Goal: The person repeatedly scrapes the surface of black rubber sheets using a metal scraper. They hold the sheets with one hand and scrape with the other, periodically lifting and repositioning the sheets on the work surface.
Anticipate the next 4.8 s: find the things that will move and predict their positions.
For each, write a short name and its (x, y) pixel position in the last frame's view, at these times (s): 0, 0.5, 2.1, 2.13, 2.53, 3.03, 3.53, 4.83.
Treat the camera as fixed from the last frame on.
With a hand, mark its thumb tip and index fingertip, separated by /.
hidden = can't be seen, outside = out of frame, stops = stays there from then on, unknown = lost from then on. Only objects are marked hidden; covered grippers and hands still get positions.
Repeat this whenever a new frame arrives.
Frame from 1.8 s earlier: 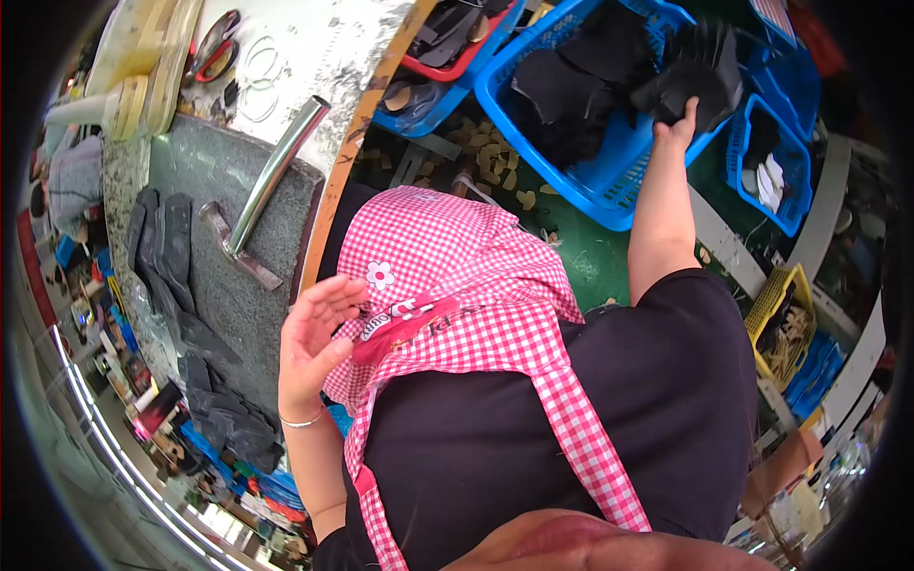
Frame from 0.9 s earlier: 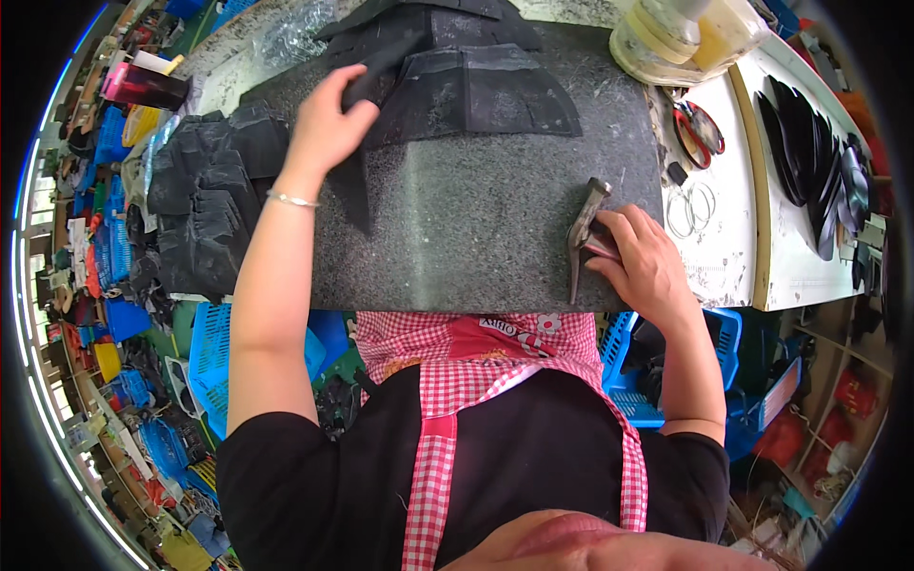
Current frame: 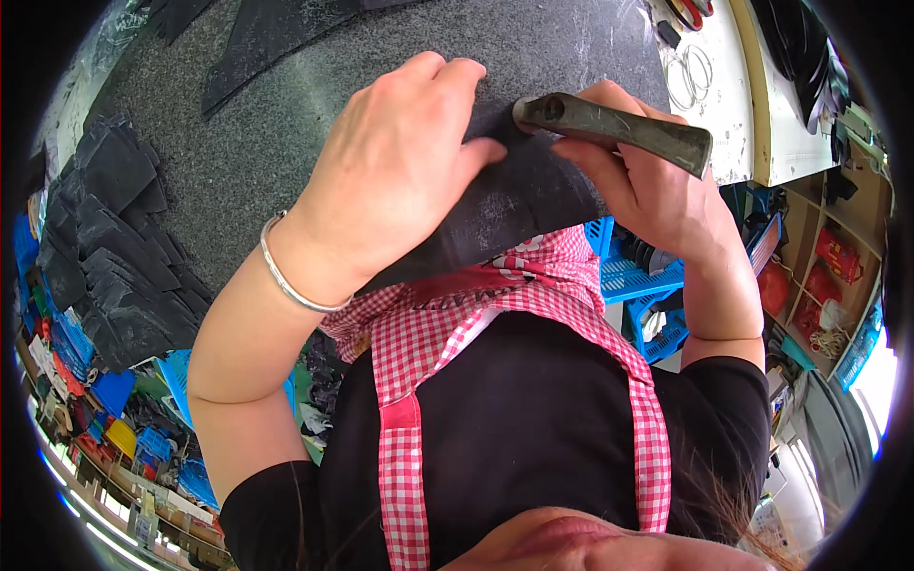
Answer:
metal hammer-shaped scraper: (614, 128) (620, 121) (514, 101) (508, 106) (460, 100) (396, 143) (348, 180) outside
black rubber sheet: (478, 200) (481, 201) (437, 227) (436, 229) (426, 234) (402, 245) (396, 219) (437, 286)
black rubber sheet: (278, 31) (278, 31) (278, 31) (278, 31) (278, 31) hidden hidden (150, 68)
left hand: (471, 144)/(478, 71) (463, 134)/(492, 110) (388, 168)/(393, 154) (384, 169)/(389, 155) (355, 193)/(366, 173) (329, 225)/(327, 205) (452, 283)/(475, 233) unknown
right hand: (564, 145)/(567, 115) (564, 133)/(576, 111) (457, 146)/(467, 117) (455, 145)/(465, 118) (429, 144)/(436, 123) (382, 185)/(394, 163) (352, 208)/(364, 192) outside

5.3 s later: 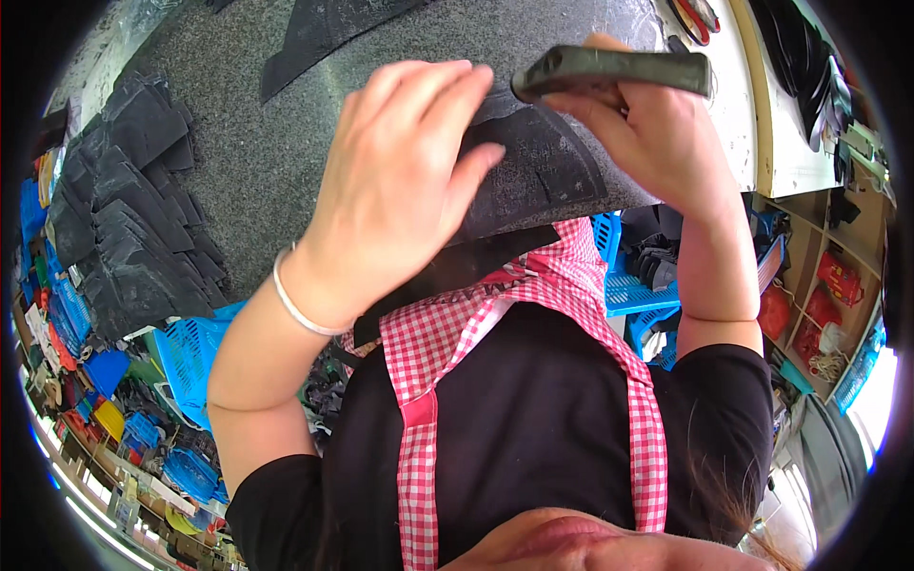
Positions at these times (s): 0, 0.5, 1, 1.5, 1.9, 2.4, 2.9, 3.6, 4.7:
metal hammer-shaped scraper: (611, 71) (616, 99) (608, 75) (556, 68) (527, 71) (487, 87) (436, 112) (400, 158) (610, 75)
black rubber sheet: (486, 178) (483, 181) (471, 180) (459, 201) (443, 209) (435, 220) (414, 229) (413, 223) (450, 279)
black rubber sheet: (336, 29) (336, 29) (336, 29) (336, 29) (336, 29) (336, 29) (336, 29) (336, 29) (488, 173)
left hand: (491, 156)/(490, 84) (486, 108)/(510, 84) (463, 114)/(482, 98) (424, 135)/(434, 119) (408, 146)/(415, 132) (381, 164)/(396, 147) (354, 192)/(357, 175) (481, 284)/(513, 255) (492, 134)/(506, 67)
right hand: (555, 93)/(565, 70) (564, 115)/(571, 94) (553, 100)/(568, 81) (503, 104)/(518, 83) (474, 113)/(488, 82) (445, 131)/(475, 116) (403, 159)/(420, 136) (386, 190)/(393, 162) (562, 93)/(570, 73)

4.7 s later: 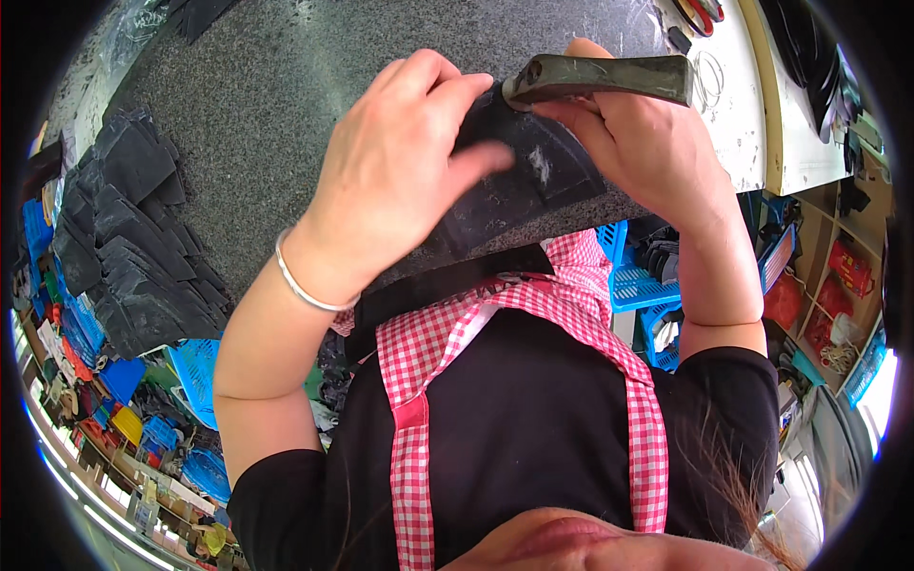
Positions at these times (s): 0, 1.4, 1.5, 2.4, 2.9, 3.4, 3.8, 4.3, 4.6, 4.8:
metal hammer-shaped scraper: (600, 79) (526, 80) (506, 87) (510, 38) (443, 94) (383, 136) (375, 149) (586, 95) (612, 85) (620, 76)
black rubber sheet: (478, 186) (444, 210) (439, 208) (437, 212) (421, 222) (413, 242) (410, 229) (427, 293) stops
black rubber sheet: hidden hidden hidden hidden hidden hidden hidden outside outside (375, 64)
black rubber sheet: hidden hidden hidden hidden hidden hidden hidden hidden outside (395, 9)
left hand: (476, 150)/(485, 79) (407, 143)/(408, 129) (400, 143)/(402, 126) (388, 157)/(385, 150) (352, 183)/(354, 171) (341, 223)/(334, 212) (466, 314)/(511, 278) outside outside (390, 42)/outside
right hand: (548, 102)/(556, 79) (475, 115)/(487, 91) (467, 122)/(481, 98) (448, 118)/(454, 89) (411, 145)/(419, 123) (366, 180)/(375, 151) (368, 187)/(372, 162) (522, 128)/(544, 108) (555, 105)/(581, 94) (560, 97)/(584, 84)

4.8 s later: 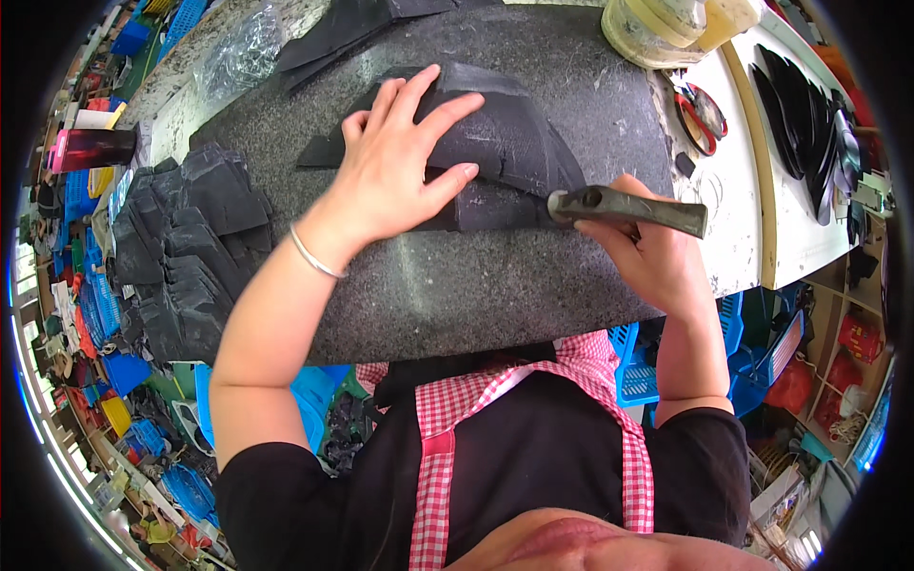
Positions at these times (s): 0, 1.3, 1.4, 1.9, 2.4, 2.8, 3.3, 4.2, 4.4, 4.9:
metal hammer-shaped scraper: (628, 208) (620, 282) (654, 292) (618, 276) (612, 283) (620, 265) (616, 248) (589, 234) (568, 252) (573, 257)
black rubber sheet: (457, 193) (469, 328) (482, 325) (484, 298) (489, 295) (502, 332) (496, 332) (486, 340) (479, 344) (473, 351)
black rubber sheet: (464, 128) (512, 224) (555, 216) (562, 187) (483, 176) (411, 171) stops
left hand: (459, 161)/(463, 98) (490, 206)/(486, 173) (478, 210)/(499, 180) (497, 183)/(510, 175) unknown
right hand: (583, 226)/(601, 215) (583, 290)/(594, 277) (579, 293)/(586, 269) (574, 287)/(580, 268) (571, 288)/(594, 278) (575, 273)/(590, 259) (574, 260)/(582, 241) (545, 260)/(557, 243) (527, 267)/(546, 255) (523, 270)/(550, 259)

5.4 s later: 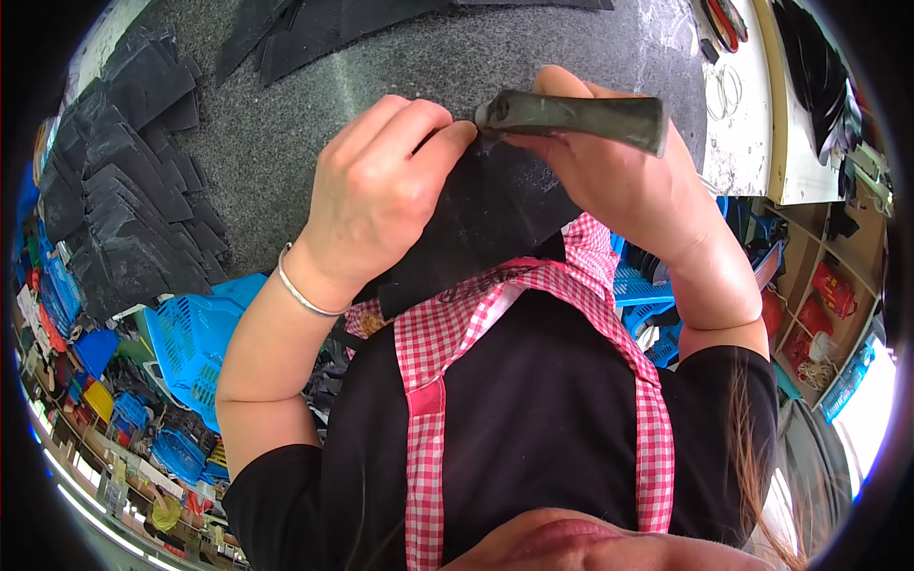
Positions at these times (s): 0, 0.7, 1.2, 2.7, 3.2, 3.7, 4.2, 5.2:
metal hammer-shaped scraper: (574, 117) (528, 120) (512, 122) outside (627, 35) (644, 104) (652, 88) (598, 103)
black rubber sheet: (478, 214) (468, 227) (459, 227) (511, 257) stops
black rubber sheet: (386, 17) (386, 17) (386, 17) outside (476, 152) (502, 190) (500, 185) (476, 195)
left hand: (443, 146)/(461, 130) (411, 164)/(427, 147) (392, 186)/(392, 171) outside (475, 209)/(511, 134) (523, 102)/(541, 60) (510, 110)/(539, 94) (450, 125)/(460, 102)
right hand: (523, 127)/(536, 102) (488, 130)/(509, 106) (457, 151)/(484, 131) outside outside (591, 113)/(608, 94) (598, 96)/(604, 75) (531, 116)/(569, 100)

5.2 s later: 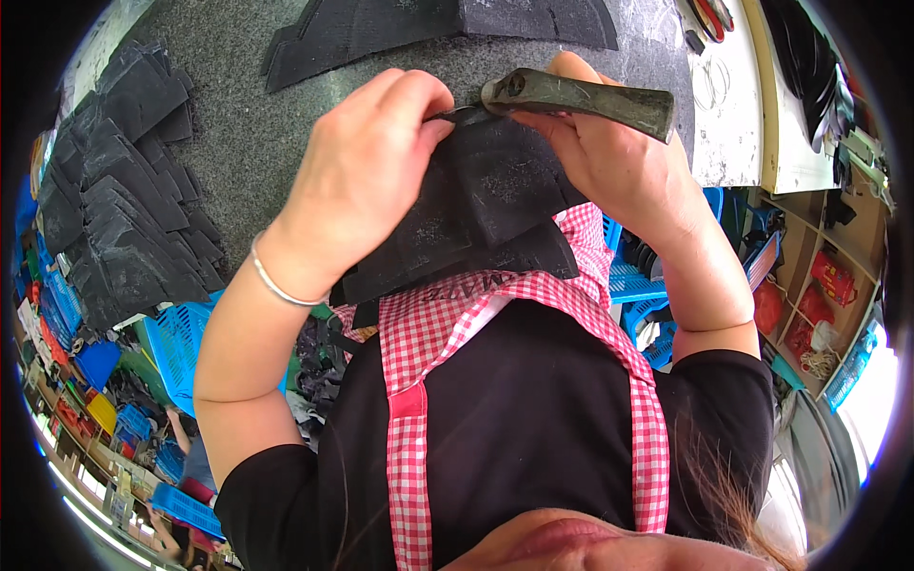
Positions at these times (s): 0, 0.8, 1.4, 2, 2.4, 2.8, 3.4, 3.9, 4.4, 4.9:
metal hammer-shaped scraper: (580, 98) (525, 100) (481, 130) (402, 125) (450, 159) (709, 16) outside (633, 100) (643, 92) (632, 99)
black rubber sheet: (464, 197) (455, 206) (432, 224) (427, 218) (486, 255) stops
black rubber sheet: (450, 20) (450, 20) (450, 20) (450, 20) (450, 20) outside (496, 99) (513, 178) (498, 184) (494, 187)
left hand: (435, 128)/(443, 105) (413, 145)/(421, 130) (366, 178)/(374, 164) (446, 268)/(470, 232) (449, 314)/(510, 284) (461, 46)/outside unknown
right hand: (514, 115)/(551, 97) (482, 119)/(504, 92) (444, 145)/(462, 135) (381, 161)/(401, 136) (434, 179)/(443, 160) (643, 20)/(655, 1) outside (581, 111)/(598, 92) (593, 103)/(598, 84) (576, 105)/(587, 87)

